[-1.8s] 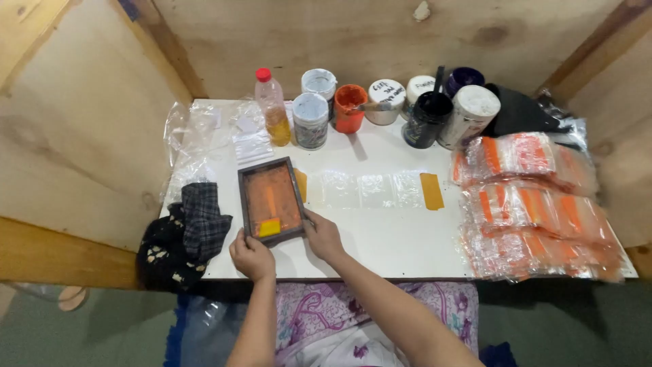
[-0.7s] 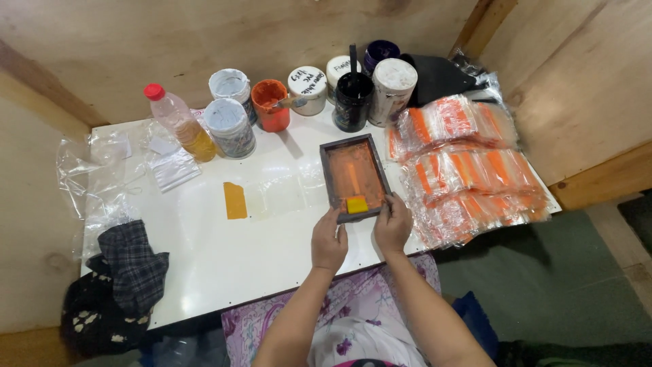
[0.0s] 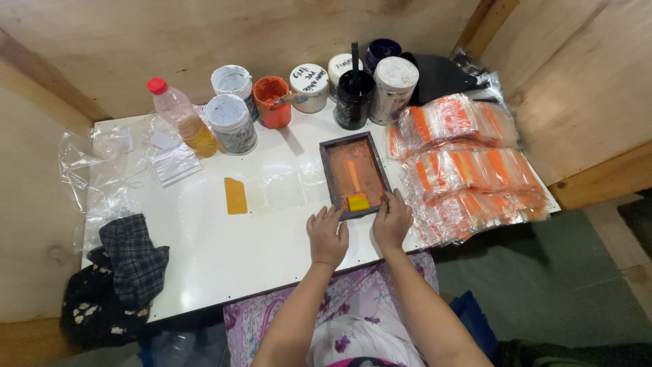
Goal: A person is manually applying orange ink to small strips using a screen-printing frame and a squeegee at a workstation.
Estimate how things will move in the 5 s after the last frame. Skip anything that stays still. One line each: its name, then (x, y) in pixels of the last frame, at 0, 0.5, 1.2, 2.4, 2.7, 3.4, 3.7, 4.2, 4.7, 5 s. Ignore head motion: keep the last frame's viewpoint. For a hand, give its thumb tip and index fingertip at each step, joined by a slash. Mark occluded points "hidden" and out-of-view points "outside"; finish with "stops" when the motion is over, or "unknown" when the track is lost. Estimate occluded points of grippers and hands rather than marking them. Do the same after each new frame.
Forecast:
small yellow squeegee: (358, 203) (356, 203) (353, 189) (352, 191) (346, 201) (358, 206) (366, 203) (377, 184) (355, 162) (347, 170)
right hand: (384, 204)/(384, 195) (363, 214)/(361, 202) (365, 191)/(362, 189) (360, 193)/(354, 189) (345, 209)/(350, 201) (359, 204)/(363, 205) (369, 202)/(375, 202) (384, 184)/(380, 180) (362, 168)/(358, 160) (354, 177)/(354, 174)

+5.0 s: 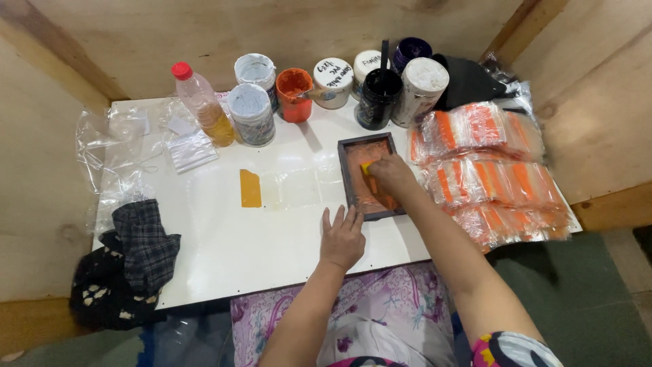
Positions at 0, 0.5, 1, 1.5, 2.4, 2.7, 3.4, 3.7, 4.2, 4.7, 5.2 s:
small yellow squeegee: (366, 169) (375, 162) (376, 179) (367, 160) (373, 158) (366, 154) (373, 202) (369, 150) (368, 165) (374, 172) (363, 157)
right hand: (372, 177)/(372, 174) (382, 170)/(379, 160) (386, 187)/(378, 177) (371, 154)/(365, 155) (376, 163)/(372, 155) (371, 151)/(367, 152) (371, 213)/(372, 200) (374, 152)/(370, 149) (371, 166)/(369, 168) (380, 180)/(377, 174) (367, 156)/(365, 157)

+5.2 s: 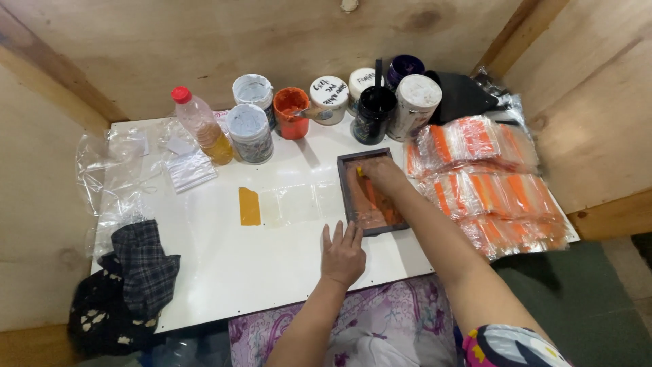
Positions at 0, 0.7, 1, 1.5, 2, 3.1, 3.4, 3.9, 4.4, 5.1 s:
small yellow squeegee: (361, 170) (383, 236) (399, 263) (416, 187) (396, 156) (383, 152) (387, 163) (397, 207) (421, 239) (450, 266)
left hand: (356, 247)/(360, 229) (356, 247)/(359, 228) (362, 247)/(362, 229) (361, 220)/(352, 178) (358, 225)/(351, 176) (354, 220)/(350, 179) (351, 209)/(353, 177) (347, 211)/(353, 178) (370, 224)/(355, 179) (349, 220)/(333, 200)
right hand: (365, 170)/(363, 171) (374, 216)/(373, 212) (383, 216)/(379, 214) (393, 174)/(392, 166) (383, 165)/(379, 163) (370, 168)/(368, 167) (373, 178)/(368, 176) (381, 216)/(377, 212) (395, 230)/(389, 225) (407, 242)/(410, 228)

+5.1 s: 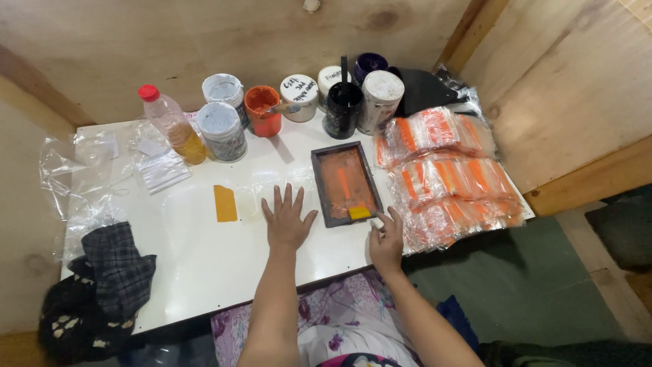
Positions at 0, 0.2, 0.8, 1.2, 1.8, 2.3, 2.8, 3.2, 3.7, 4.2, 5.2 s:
dark wooden screen-printing frame: (346, 185) (346, 185) (346, 185) (346, 186) (347, 186) (352, 179) (356, 155) (310, 189) (292, 186) (311, 184) (311, 189)
left hand: (317, 209)/(302, 191) (319, 210)/(303, 192) (319, 210)/(302, 193) (320, 211)/(303, 194) (320, 211)/(304, 195) (319, 213)/(304, 195) (297, 207)/(283, 191) (294, 221)/(289, 209) (283, 220)/(267, 205) (300, 218)/(288, 206) (297, 222)/(287, 210)
right hand: (375, 228)/(376, 214) (355, 234)/(355, 222) (379, 213)/(386, 201) (370, 204)/(379, 199) (378, 203)/(380, 201) (380, 202)/(382, 199) (388, 178)/(390, 174) (343, 205)/(346, 201) (324, 204)/(327, 198) (342, 203)/(343, 199) (342, 206)/(342, 207)

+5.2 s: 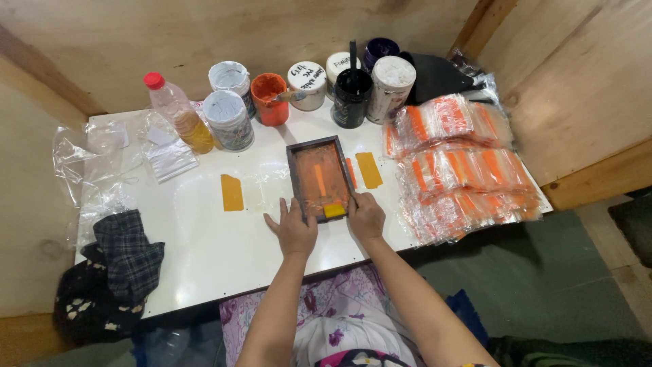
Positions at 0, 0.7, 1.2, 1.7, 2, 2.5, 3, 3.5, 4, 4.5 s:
small yellow squeegee: (334, 210) (327, 205) (320, 159) (313, 147) (322, 184) (306, 180) (302, 193) (334, 195) (327, 161) (318, 191)
left hand: (306, 214)/(297, 201) (308, 181)/(297, 172) (300, 183)/(290, 166) (300, 184)/(291, 166) (299, 185)/(290, 168) (299, 184)/(291, 168) (297, 189)/(292, 168) (304, 182)/(294, 168) (298, 190)/(297, 166) (298, 189)/(297, 166)
right hand: (352, 198)/(353, 199) (331, 221)/(332, 206) (340, 169)/(339, 168) (332, 158)/(331, 158) (347, 204)/(345, 202) (332, 193)/(329, 190) (316, 213)/(315, 202) (350, 202)/(347, 205) (343, 171)/(342, 171) (341, 210)/(337, 209)

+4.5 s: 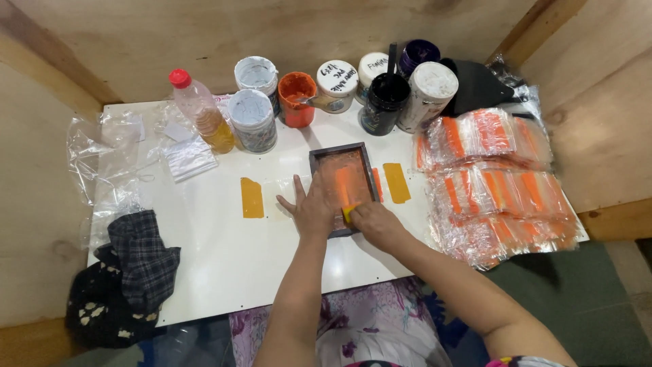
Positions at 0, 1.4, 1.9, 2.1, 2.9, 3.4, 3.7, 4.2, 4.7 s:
small yellow squeegee: (349, 213) (334, 173) (336, 166) (322, 158) (337, 159) (340, 189) (345, 211) (360, 219) (365, 220)
left hand: (319, 198)/(318, 173) (319, 196)/(314, 176) (317, 200)/(311, 176) (316, 196)/(309, 174) (315, 198)/(311, 175) (315, 200)/(313, 175) (316, 203)/(313, 175) (302, 212)/(297, 195) (314, 223)/(313, 205)
right hand: (360, 220)/(355, 218) (343, 177)/(339, 177) (343, 168)/(337, 165) (332, 157)/(327, 157) (347, 158)/(340, 155) (349, 195)/(347, 195) (354, 219)/(353, 217) (374, 225)/(363, 218) (385, 212)/(389, 207)

